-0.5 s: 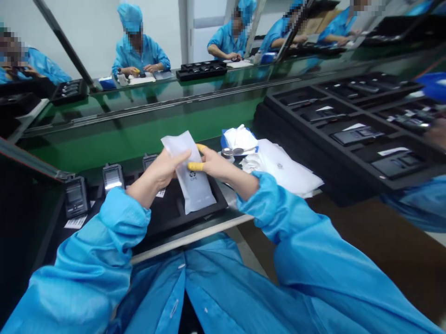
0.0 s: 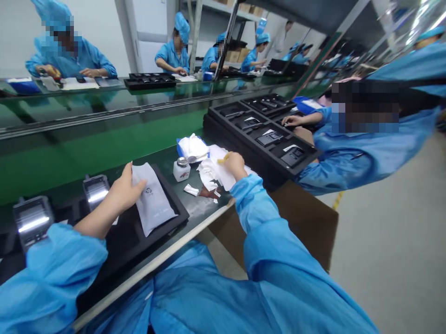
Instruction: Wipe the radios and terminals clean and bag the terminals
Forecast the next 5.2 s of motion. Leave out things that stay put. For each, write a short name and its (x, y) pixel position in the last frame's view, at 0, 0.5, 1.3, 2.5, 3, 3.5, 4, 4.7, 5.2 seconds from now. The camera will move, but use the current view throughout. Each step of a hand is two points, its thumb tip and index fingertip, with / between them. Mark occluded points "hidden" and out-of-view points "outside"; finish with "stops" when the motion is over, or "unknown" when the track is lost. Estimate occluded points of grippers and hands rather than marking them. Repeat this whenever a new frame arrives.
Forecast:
black handheld terminal: (93, 189) (93, 189) (104, 195) (17, 155) (56, 172) (57, 158) (65, 157) (48, 156) (56, 175)
white plastic bag: (222, 165) (199, 150) (84, 258) (81, 247) (76, 252) (81, 248) (81, 248) (85, 245) (89, 249)
left hand: (148, 180)/(135, 164) (151, 176)/(147, 172) (56, 221)/(60, 225) (55, 228)/(58, 224) (48, 228)/(57, 227) (49, 224)/(49, 249) (48, 224)/(55, 240) (53, 219)/(56, 240) (47, 218)/(68, 217)
right hand: (219, 153)/(222, 152) (199, 142)/(198, 143) (84, 179)/(88, 182) outside (36, 113)/(45, 122) (38, 96)/(46, 113) (57, 100)/(60, 117) (40, 91)/(44, 111) (20, 119)/(39, 137)

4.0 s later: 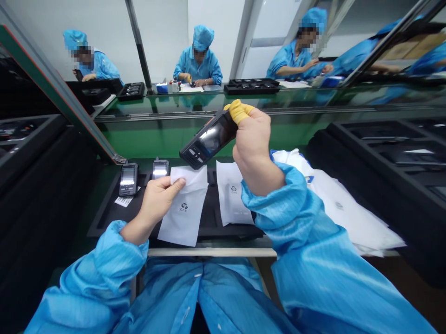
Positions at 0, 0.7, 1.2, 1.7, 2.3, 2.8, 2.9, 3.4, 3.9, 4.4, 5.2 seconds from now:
black handheld terminal: (210, 139) (205, 136) (205, 150) (206, 162) hidden hidden hidden hidden hidden hidden hidden
black handheld terminal: (160, 170) (160, 170) (160, 170) (160, 170) (160, 170) (160, 170) (160, 170) (160, 170) (162, 173) (163, 176) (159, 149)
white plastic bag: (184, 205) (186, 204) (189, 208) (196, 205) (200, 181) (196, 190) (194, 196) stops
white plastic bag: hidden hidden hidden hidden hidden (329, 200) (324, 198) (300, 167) (155, 201) (141, 214) (164, 207)
left hand: (188, 179)/(181, 191) (189, 178)/(182, 192) (191, 176)/(190, 180) (194, 164)/(198, 166) (188, 138)/(196, 147) (193, 155)/(190, 146) (197, 152)/(192, 139) (229, 168)/(217, 161) (157, 170)/(153, 171) (140, 180)/(137, 185) (149, 177)/(152, 185)
right hand: (230, 98)/(219, 110) (227, 91)/(215, 105) (210, 108)/(207, 122) (197, 135)/(197, 140) (281, 127)/(277, 123) (336, 183)/(345, 181) (331, 189)/(340, 189) (317, 147)/(316, 151) (177, 166)/(176, 168) (157, 160)/(158, 162) (162, 110)/(162, 122)

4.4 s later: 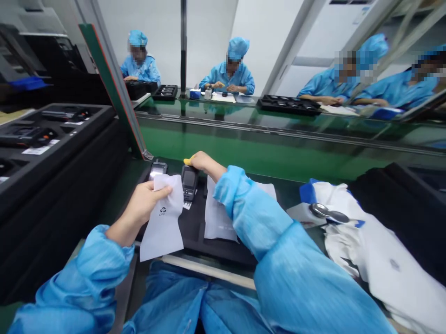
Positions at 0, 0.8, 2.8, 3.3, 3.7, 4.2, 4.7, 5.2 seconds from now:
black handheld terminal: (189, 181) (210, 158) hidden hidden hidden hidden hidden hidden
black handheld terminal: (157, 171) (157, 171) (157, 171) (157, 171) (157, 171) (157, 171) (157, 171) (160, 143)
white plastic bag: (163, 216) (189, 216) (189, 201) stops
white plastic bag: hidden hidden hidden (435, 265) (285, 205) (133, 212) (134, 221) (148, 214)
left hand: (178, 185)/(170, 188) (192, 185)/(187, 192) unknown
right hand: (186, 164)/(187, 166) (225, 120)/(215, 130) unknown

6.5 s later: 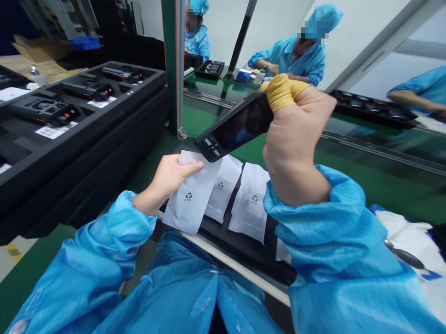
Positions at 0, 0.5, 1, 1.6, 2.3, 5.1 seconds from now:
black handheld terminal: (234, 126) (229, 128) (231, 139) (237, 145) hidden hidden
white plastic bag: (190, 193) (195, 196) (201, 195) (205, 189) (201, 157) (352, 137)
left hand: (208, 165)/(197, 165) (213, 173)/(202, 167) (209, 157)/(203, 164) (219, 153)/(215, 156) (202, 112)/(194, 133) unknown
right hand: (268, 74)/(256, 98) (263, 78)/(243, 90) (248, 93)/(240, 113) (238, 100)/(233, 118) (292, 127)/(282, 118) unknown

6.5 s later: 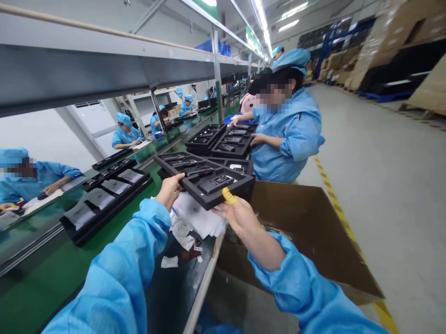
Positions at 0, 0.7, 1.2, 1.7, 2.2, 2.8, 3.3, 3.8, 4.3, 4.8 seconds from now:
black foam tray: (203, 174) (18, 331) outside outside stops
black radio with clip: (217, 183) (150, 260) outside outside outside outside outside outside outside outside
black radio with clip: (199, 173) (77, 284) outside outside outside outside outside outside outside outside
black radio with clip: (185, 164) (1, 310) outside outside stops
black radio with clip: (174, 158) outside outside outside stops
left hand: (180, 166)/(181, 169) outside outside outside outside outside outside outside outside outside
right hand: (219, 191)/(225, 193) (165, 297)/(158, 261) outside/(124, 324) outside/(145, 307) outside/(141, 318) outside/(116, 330) outside outside/(114, 333) outside outside/(110, 330)

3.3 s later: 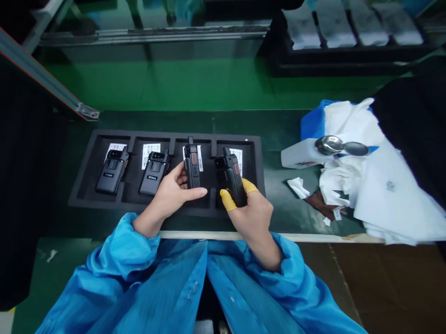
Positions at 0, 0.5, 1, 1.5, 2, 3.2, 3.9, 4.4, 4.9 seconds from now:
black radio with clip: (233, 177) (231, 178) (252, 197) (248, 180) (251, 178) (235, 148) stops
black radio with clip: (192, 165) (195, 165) (197, 186) (184, 177) (200, 179) (199, 149) stops
black radio with clip: (112, 171) (112, 171) (112, 171) (112, 171) (112, 171) (112, 171) (123, 181) (105, 185) (110, 185)
left hand: (208, 191)/(198, 163) (209, 188)/(198, 162) (199, 187)/(189, 170) (184, 178)/(187, 165) (204, 205)/(187, 145) (158, 143)/(150, 127) (136, 188)/(110, 167) (90, 172)/(114, 168) (123, 202)/(103, 163)
right hand: (223, 189)/(231, 177) (226, 189)/(233, 175) (235, 196)/(252, 184) (254, 191)/(251, 177) (253, 182)/(246, 179) (233, 192)/(232, 170) (223, 215)/(219, 191) (154, 203)/(168, 183) (149, 199)/(156, 166)

